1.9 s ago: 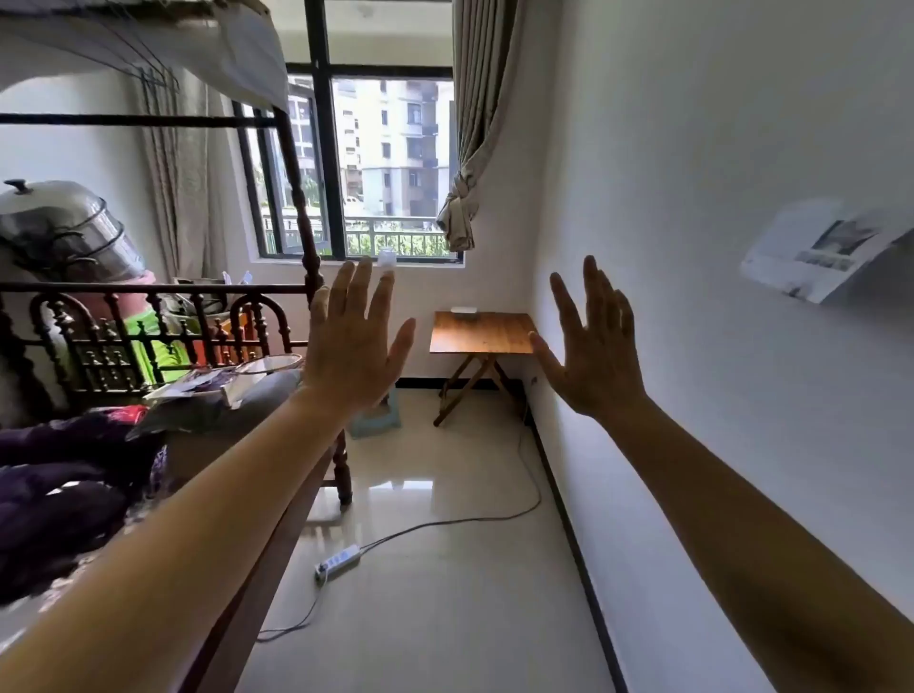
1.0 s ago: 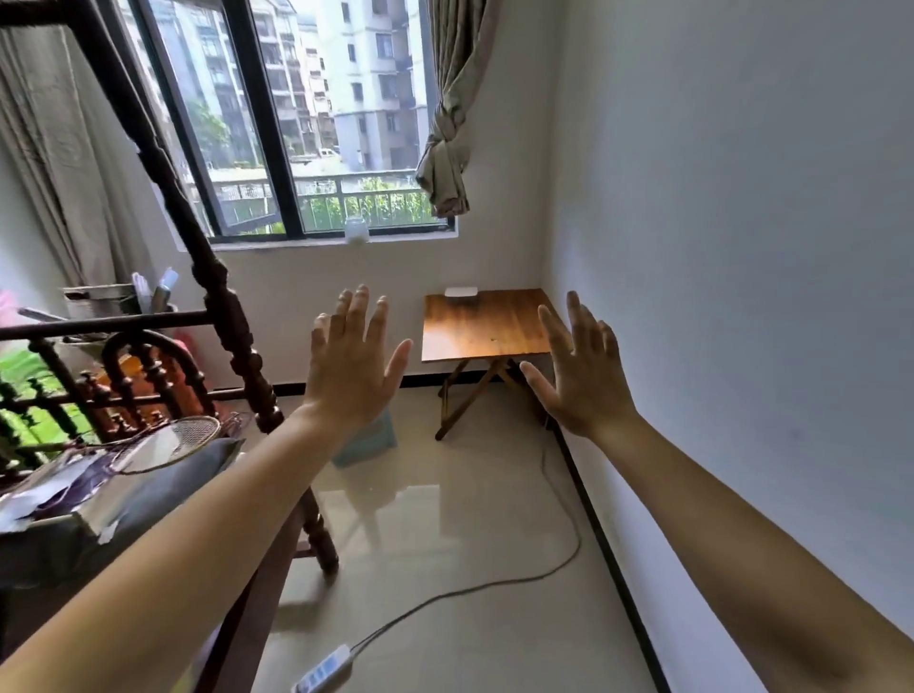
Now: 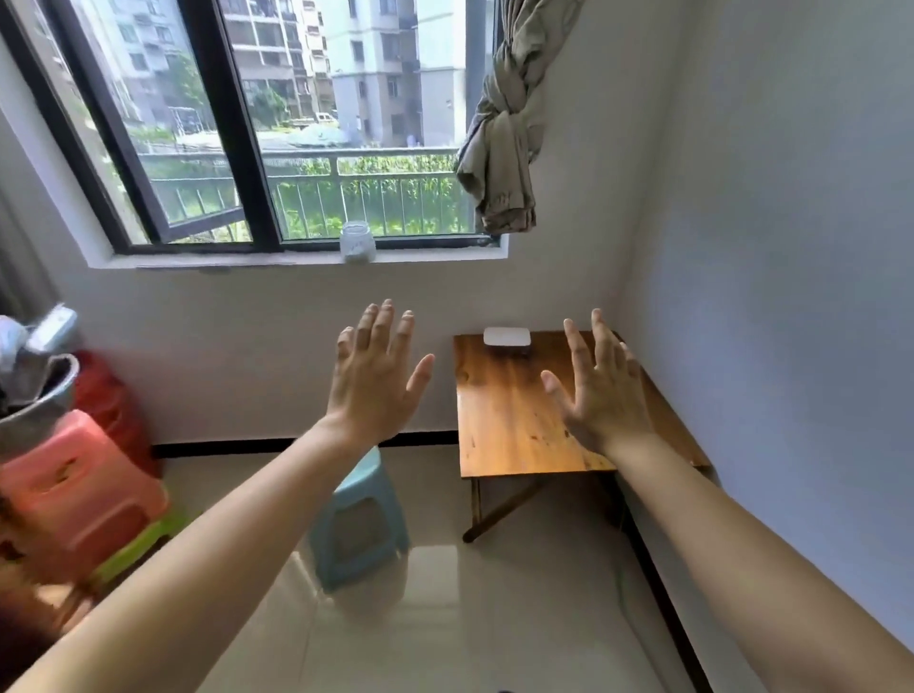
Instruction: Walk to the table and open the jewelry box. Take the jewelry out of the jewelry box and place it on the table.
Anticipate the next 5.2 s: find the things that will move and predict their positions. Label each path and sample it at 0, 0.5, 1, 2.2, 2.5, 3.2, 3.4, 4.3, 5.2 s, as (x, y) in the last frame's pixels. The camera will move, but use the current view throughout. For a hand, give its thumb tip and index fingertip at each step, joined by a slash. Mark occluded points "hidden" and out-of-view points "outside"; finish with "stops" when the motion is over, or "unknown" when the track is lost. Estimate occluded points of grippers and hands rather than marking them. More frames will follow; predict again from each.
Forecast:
clear jewelry box with white lid: (507, 340) (507, 340) (507, 340) (507, 340) (507, 337) (500, 367) (497, 380) (490, 374) (504, 371)
left hand: (427, 359)/(405, 317) (453, 268)/(439, 249) (485, 268)/(479, 261) (501, 326)/(500, 320) (497, 335)/(493, 326) (481, 358)/(491, 354) (477, 368)/(490, 366) (481, 349)/(496, 356) (505, 355)/(512, 346)
right hand: (546, 372)/(569, 323) (532, 282)/(550, 258) (534, 282)/(551, 266) (527, 338)/(548, 338) (517, 343)/(539, 343) (497, 374)/(514, 376) (493, 387)/(509, 390) (486, 384)/(508, 387) (489, 377)/(502, 386)

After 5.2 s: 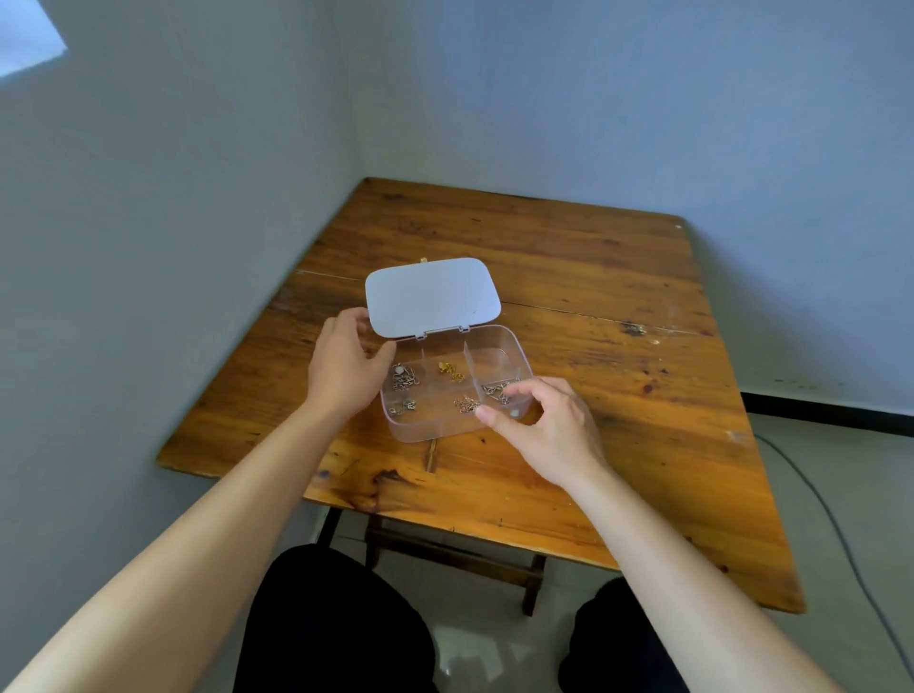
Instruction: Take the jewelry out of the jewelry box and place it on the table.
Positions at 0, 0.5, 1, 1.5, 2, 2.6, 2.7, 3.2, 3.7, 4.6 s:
thick silver chain necklace: (404, 376) (404, 376) (406, 375) (411, 343) (519, 314) (613, 362) (609, 376) (594, 374) stops
gold necklace with red pendant: (451, 372) (451, 372) (465, 357) (482, 340) (668, 291) (665, 351) (649, 372) (655, 381) (661, 391) (661, 391)
left hand: (390, 341)/(366, 313) (392, 372)/(405, 362) (384, 367)/(390, 364) (406, 319)/(407, 320) (510, 288)/(513, 286) (615, 338)/(615, 345) (612, 345)/(606, 354) (583, 344)/(573, 330) (426, 386)/(434, 367) (473, 400)/(480, 390)
right hand: (481, 409)/(502, 391) (448, 357)/(443, 335) (440, 362)/(444, 357) (513, 285)/(506, 293) (691, 276)/(672, 280) (676, 339)/(666, 345) (661, 358)/(651, 368) (688, 375)/(680, 371) (543, 378)/(521, 365) (531, 391)/(512, 399)

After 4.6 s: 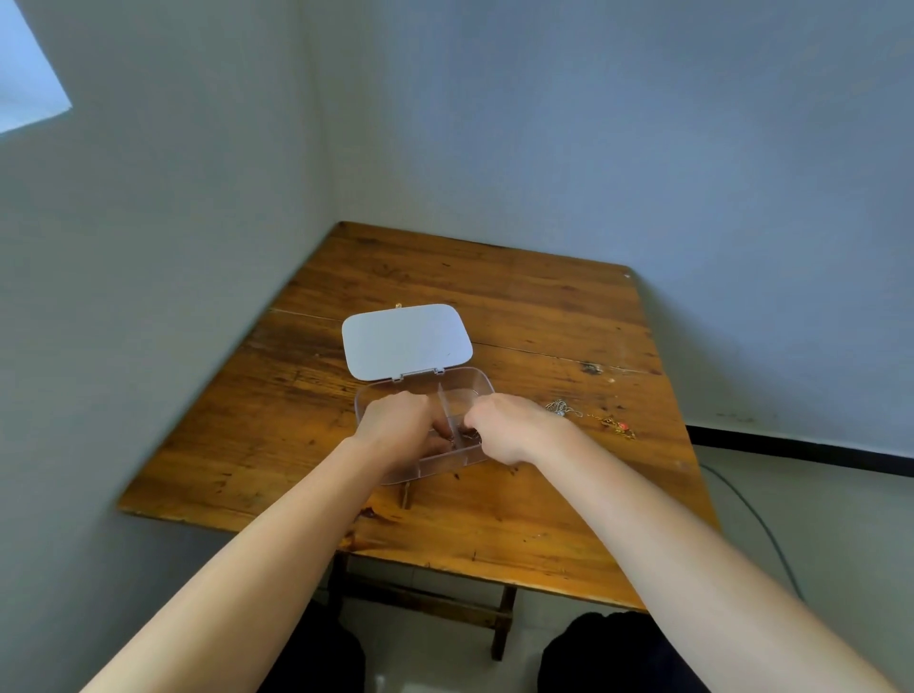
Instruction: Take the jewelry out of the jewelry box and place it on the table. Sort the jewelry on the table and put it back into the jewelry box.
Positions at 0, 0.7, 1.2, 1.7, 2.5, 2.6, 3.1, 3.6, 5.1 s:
thin necklace with pale pendant: hidden (431, 430) (438, 399) (446, 361) (597, 469) (598, 479) (590, 483) stops
silver necklace with round pendant: (470, 434) (477, 439) (499, 413) (525, 383) (651, 470) (645, 477) (642, 489) stops
silver necklace with small pendant: (376, 445) (376, 445) (376, 445) (376, 445) (376, 445) (376, 445) (376, 445) (376, 445) (393, 459)
left hand: (446, 436)/(452, 427) (441, 430)/(446, 427) (442, 422)/(445, 422) (440, 339)/(444, 349) (597, 459)/(594, 475) (582, 459)/(583, 475) (566, 467)/(558, 456) (363, 406)/(357, 381) (341, 449)/(347, 392)
right hand: (501, 427)/(483, 435) (468, 469)/(468, 457) (462, 455)/(471, 449) (540, 360)/(544, 354) (660, 458)/(657, 440) (657, 467)/(652, 447) (649, 470)/(635, 449) (496, 448)/(477, 430) (377, 493)/(379, 470)

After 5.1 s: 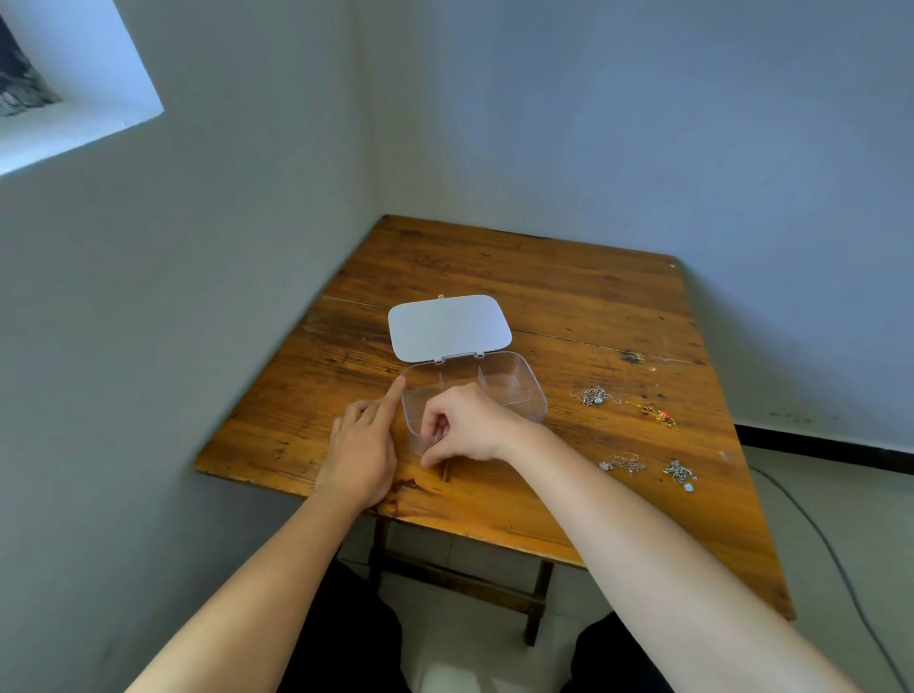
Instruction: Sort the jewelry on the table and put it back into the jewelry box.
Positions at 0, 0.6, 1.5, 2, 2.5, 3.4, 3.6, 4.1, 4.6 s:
thick silver chain necklace: (594, 396) (594, 396) (594, 396) (594, 396) (601, 403) (615, 418) (576, 404) (478, 369) (467, 391)
gold necklace with red pendant: (658, 414) (658, 414) (658, 414) (658, 414) (658, 414) (670, 402) (651, 393) (600, 368) (538, 338)
silver necklace with small pendant: (434, 436) (450, 411) (662, 488) (652, 510) stops
left hand: (386, 424)/(392, 371) (382, 424)/(395, 372) (578, 490)/(573, 477) (585, 492)/(577, 480) (602, 414)/(613, 387) (609, 372)/(618, 361) (583, 347)/(596, 331) (465, 330)/(475, 317) (456, 379)/(467, 370)
right hand: (419, 465)/(422, 444) (446, 398)/(453, 387) (655, 452)/(658, 447) (669, 471)/(663, 460) (658, 418)/(671, 395) (677, 403)/(673, 402) (679, 396)/(677, 387) (644, 364)/(638, 352) (548, 303)/(546, 292)

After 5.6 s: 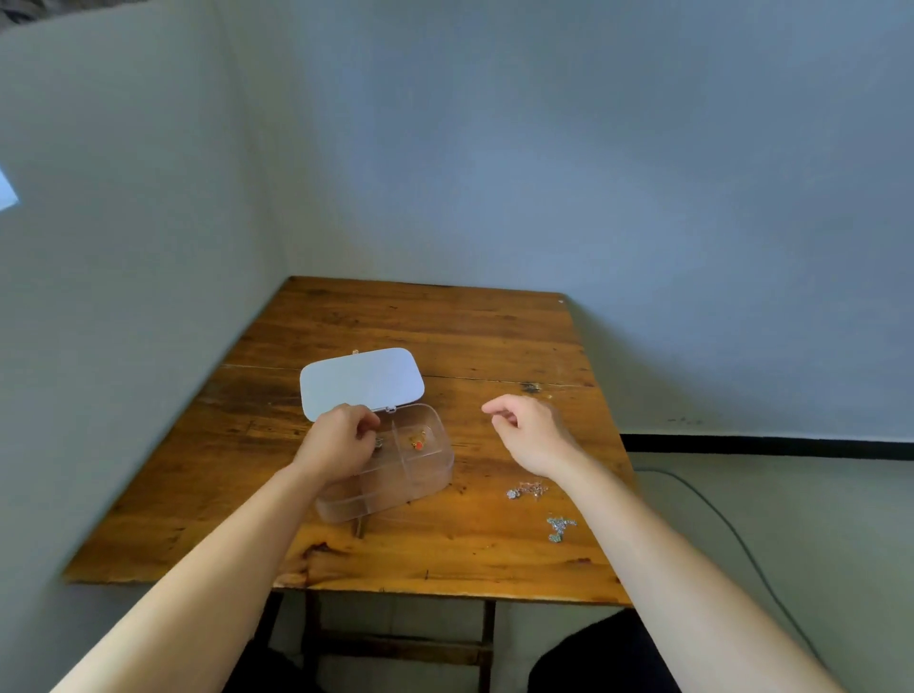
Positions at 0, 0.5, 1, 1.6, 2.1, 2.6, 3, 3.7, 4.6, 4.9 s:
thin necklace with pale pendant: (526, 490) (526, 490) (534, 490) (527, 493) (459, 418) (414, 460) (383, 490) stops
silver necklace with round pendant: (581, 490) (581, 490) (579, 485) (582, 486) (577, 478) (543, 457) (483, 405) (424, 472) stops
silver necklace with small pendant: (558, 529) (558, 529) (558, 529) (558, 529) (558, 529) (558, 529) (558, 529) hidden (553, 521) (565, 501)
left hand: (367, 430)/(377, 420) (525, 474)/(524, 459) (522, 486)/(521, 478) (509, 489)/(514, 478) (446, 411)/(453, 420) (389, 460)/(396, 450) (369, 465)/(371, 468) (367, 468)/(366, 471) (488, 534)/(491, 518) (492, 507)/(496, 495)
right hand: (499, 414)/(480, 407) (578, 481)/(580, 461) (582, 490)/(581, 488) (588, 484)/(586, 486) (585, 460)/(581, 458) (554, 437)/(549, 435) (495, 380)/(490, 378) (439, 441)/(441, 467) (560, 518)/(561, 519) (569, 475)/(570, 481)

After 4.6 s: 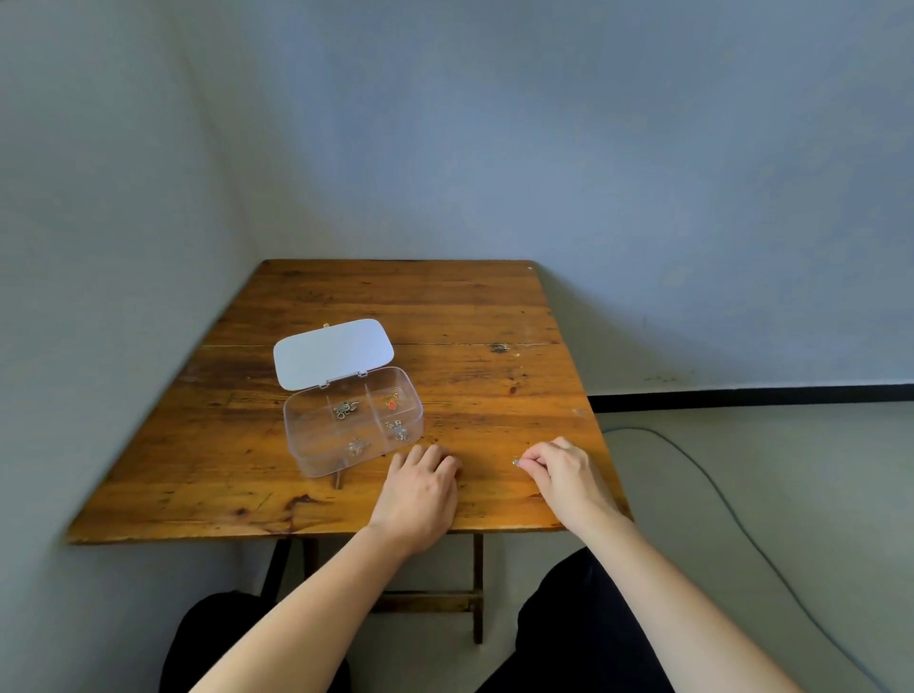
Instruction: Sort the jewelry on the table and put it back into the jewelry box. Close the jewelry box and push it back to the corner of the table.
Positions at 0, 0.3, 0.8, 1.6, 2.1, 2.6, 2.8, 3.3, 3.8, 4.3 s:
clear jewelry box with white lid: (348, 404) (348, 404) (348, 404) (348, 404) (348, 404) (350, 402) (350, 397) (358, 414) (358, 410) (220, 382)
silver necklace with small pendant: (517, 463) (528, 445) (538, 320) (516, 341) stops
left hand: (456, 476)/(460, 464) (460, 453)/(464, 444) (485, 391)/(484, 378) (484, 393)/(482, 381) (381, 359)/(381, 340) (284, 356)/(260, 351) (273, 331)/(266, 331) (281, 437)/(286, 413) (340, 446)/(342, 398) (248, 407)/(213, 380)
right hand: (522, 459)/(524, 461) (530, 421)/(533, 427) (540, 287)/(536, 294) (541, 325)/(531, 323) (470, 377)/(471, 369) (369, 448)/(416, 379) (369, 447)/(414, 379) (370, 449)/(413, 389) (375, 449)/(426, 383) (377, 438)/(394, 404)

